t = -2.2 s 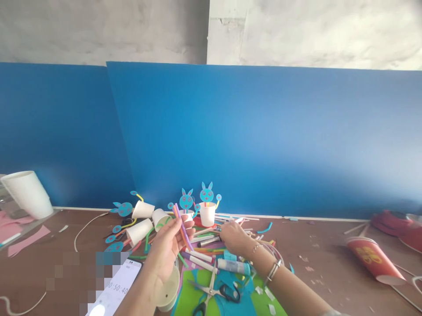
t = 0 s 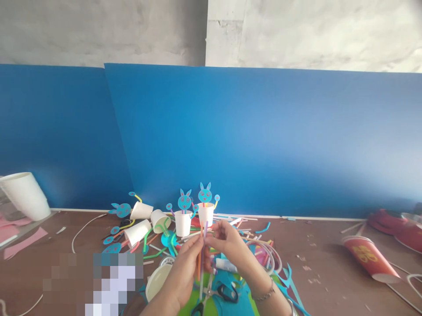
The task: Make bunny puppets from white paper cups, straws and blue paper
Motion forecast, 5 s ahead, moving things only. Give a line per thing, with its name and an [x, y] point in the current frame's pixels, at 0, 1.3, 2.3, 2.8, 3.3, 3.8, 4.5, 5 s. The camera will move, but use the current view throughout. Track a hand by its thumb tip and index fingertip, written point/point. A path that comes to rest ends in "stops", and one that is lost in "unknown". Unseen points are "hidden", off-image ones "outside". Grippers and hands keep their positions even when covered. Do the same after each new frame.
bundle of colored straws: [202, 258] [210, 265] [209, 271] [208, 274] [195, 259] [189, 254] [161, 235] [156, 233]
plain white paper cup: [158, 285] [158, 285] [158, 285] [158, 285] [158, 285] [158, 285] [158, 285] [183, 261]
left hand: [210, 234]/[212, 242] [220, 246]/[223, 253] [219, 244]/[219, 260] [217, 242]/[219, 254] [203, 229]/[206, 242] [198, 227]/[199, 235] [170, 211]/[172, 216] [163, 211]/[167, 215]
right hand: [204, 239]/[210, 233] [208, 238]/[210, 247] [210, 233]/[206, 231] [209, 234]/[204, 236] [258, 246]/[261, 257] [261, 263]/[253, 264] [217, 260]/[210, 264] [185, 271]/[187, 234]

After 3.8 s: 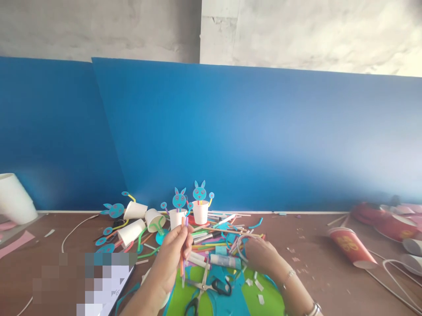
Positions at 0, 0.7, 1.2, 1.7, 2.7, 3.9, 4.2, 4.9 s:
bundle of colored straws: [183, 251] [154, 234] [149, 232] [152, 235] [183, 239] [179, 249] [178, 249] [183, 254]
plain white paper cup: [149, 281] [149, 281] [176, 258] [214, 225] stops
roll of clear tape: [162, 263] [162, 263] [162, 263] [162, 263] [199, 233] [196, 238] stops
left hand: [191, 224]/[193, 232] [163, 209]/[165, 214] [156, 209]/[161, 214] [158, 208]/[163, 214] [194, 235]/[198, 225] [190, 218]/[191, 241] [190, 218]/[196, 231] [190, 223]/[192, 237]
right hand: [253, 256]/[246, 258] [211, 256]/[205, 260] [179, 268]/[181, 232] [186, 252]/[178, 248] [200, 242]/[198, 239] [202, 252]/[196, 237] [200, 248]/[193, 241] [204, 243]/[196, 240]

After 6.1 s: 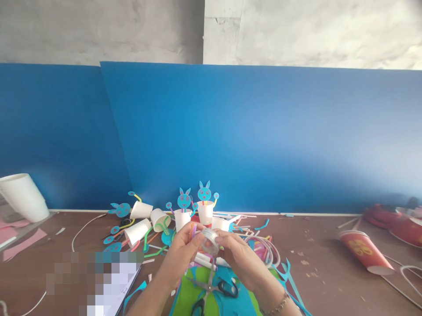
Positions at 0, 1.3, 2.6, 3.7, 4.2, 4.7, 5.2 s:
bundle of colored straws: [192, 244] [193, 240] [195, 243] [196, 245] [202, 256] [199, 251] [201, 255]
roll of clear tape: [209, 242] [211, 245] [212, 237] [211, 244] [215, 249] stops
left hand: [206, 230]/[206, 234] [207, 235]/[206, 239] [208, 238]/[207, 241] [211, 245]/[217, 237] [212, 255]/[222, 244] [209, 251]/[218, 239] [208, 253]/[220, 241]
right hand: [216, 238]/[206, 243] [219, 243]/[210, 249] [211, 243]/[209, 248] [216, 242]/[205, 246] [218, 253]/[209, 264] [212, 243]/[207, 257] [214, 248]/[203, 255]

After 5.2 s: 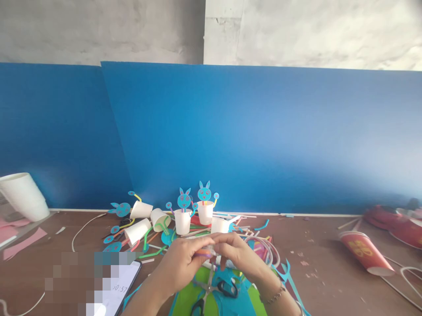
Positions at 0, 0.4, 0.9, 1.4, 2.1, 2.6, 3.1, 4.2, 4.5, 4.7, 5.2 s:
bundle of colored straws: [201, 255] [202, 254] [195, 249] [196, 244] [192, 239] [195, 242] [192, 240] [205, 247] stops
roll of clear tape: [213, 251] [213, 252] [210, 246] [211, 237] [212, 239] [214, 244] [225, 239] [221, 243] [221, 243] [222, 243] [218, 243]
left hand: [207, 253]/[220, 241] [208, 257]/[220, 252] [207, 248]/[215, 241] [206, 240]/[206, 245] [208, 233]/[200, 245] [207, 236]/[201, 247] [203, 228]/[203, 238] [209, 241]/[213, 249] [207, 244]/[213, 246] [208, 242]/[215, 247] [213, 237]/[213, 251]
right hand: [214, 249]/[203, 255] [219, 254]/[204, 260] [216, 253]/[202, 244] [210, 248]/[205, 248] [210, 243]/[212, 245] [209, 250]/[205, 247] [217, 231]/[211, 233] [212, 237]/[208, 245] [209, 235]/[210, 245] [210, 234]/[211, 243] [213, 241]/[208, 236]

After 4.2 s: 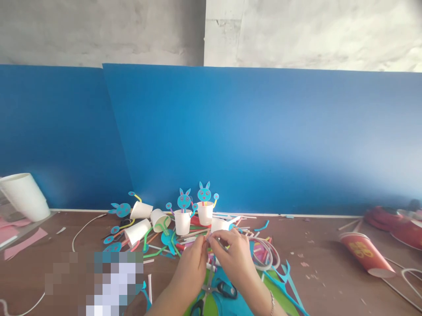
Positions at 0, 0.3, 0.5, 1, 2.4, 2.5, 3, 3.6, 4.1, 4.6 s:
bundle of colored straws: [204, 248] [205, 248] [205, 248] [205, 248] [199, 274] [203, 275] [207, 277] [201, 256] [199, 245] [198, 257]
roll of clear tape: [221, 244] [221, 244] [222, 244] [218, 243] [217, 256] [214, 251] [213, 246] [214, 243] [217, 242] [214, 246]
left hand: [208, 242]/[213, 249] [206, 244]/[213, 247] [208, 243]/[215, 248] [213, 238]/[212, 252] [218, 247]/[215, 272] [220, 254]/[216, 283] [227, 266]/[220, 298] [214, 238]/[209, 253] [208, 232]/[206, 243] [211, 236]/[207, 249]
right hand: [212, 237]/[207, 245] [209, 235]/[209, 245] [210, 234]/[211, 243] [213, 241]/[208, 237] [220, 270]/[208, 245] [221, 258]/[207, 238] [212, 245]/[205, 230] [212, 253]/[212, 234] [217, 244]/[217, 239] [219, 254]/[212, 236]

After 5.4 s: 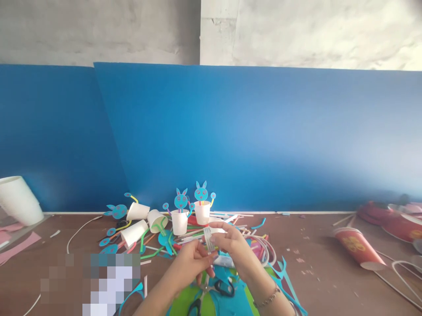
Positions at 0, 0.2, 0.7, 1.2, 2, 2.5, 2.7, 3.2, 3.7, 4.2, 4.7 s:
bundle of colored straws: [202, 262] [201, 260] [195, 251] [193, 248] [184, 246] [186, 248] [186, 247] [184, 249] [185, 250] [187, 254] [189, 255]
roll of clear tape: [209, 240] [208, 241] [208, 244] [207, 240] [194, 257] [195, 260] [194, 259] [191, 262] [191, 265] [194, 271] [196, 271]
black-handled scissors: [205, 288] [205, 288] [205, 288] [205, 288] [205, 288] [200, 287] [200, 285] [208, 289] [214, 264] [211, 266] [212, 269]
left hand: [222, 252]/[209, 256] [220, 250]/[212, 253] [211, 239]/[209, 248] [204, 230]/[204, 239] [195, 241]/[193, 249] [193, 245]/[196, 252] [193, 246]/[196, 252] [190, 247]/[195, 252] [193, 249]/[197, 256] [199, 252]/[201, 258] [200, 254]/[202, 259]
right hand: [210, 238]/[208, 227] [207, 240]/[206, 228] [205, 250]/[210, 244] [206, 245]/[210, 243] [207, 307]/[209, 279] [202, 296]/[208, 290] [203, 302]/[206, 290] [234, 300]/[215, 290] [238, 277]/[223, 267] [232, 275]/[215, 269] [232, 280]/[218, 273]

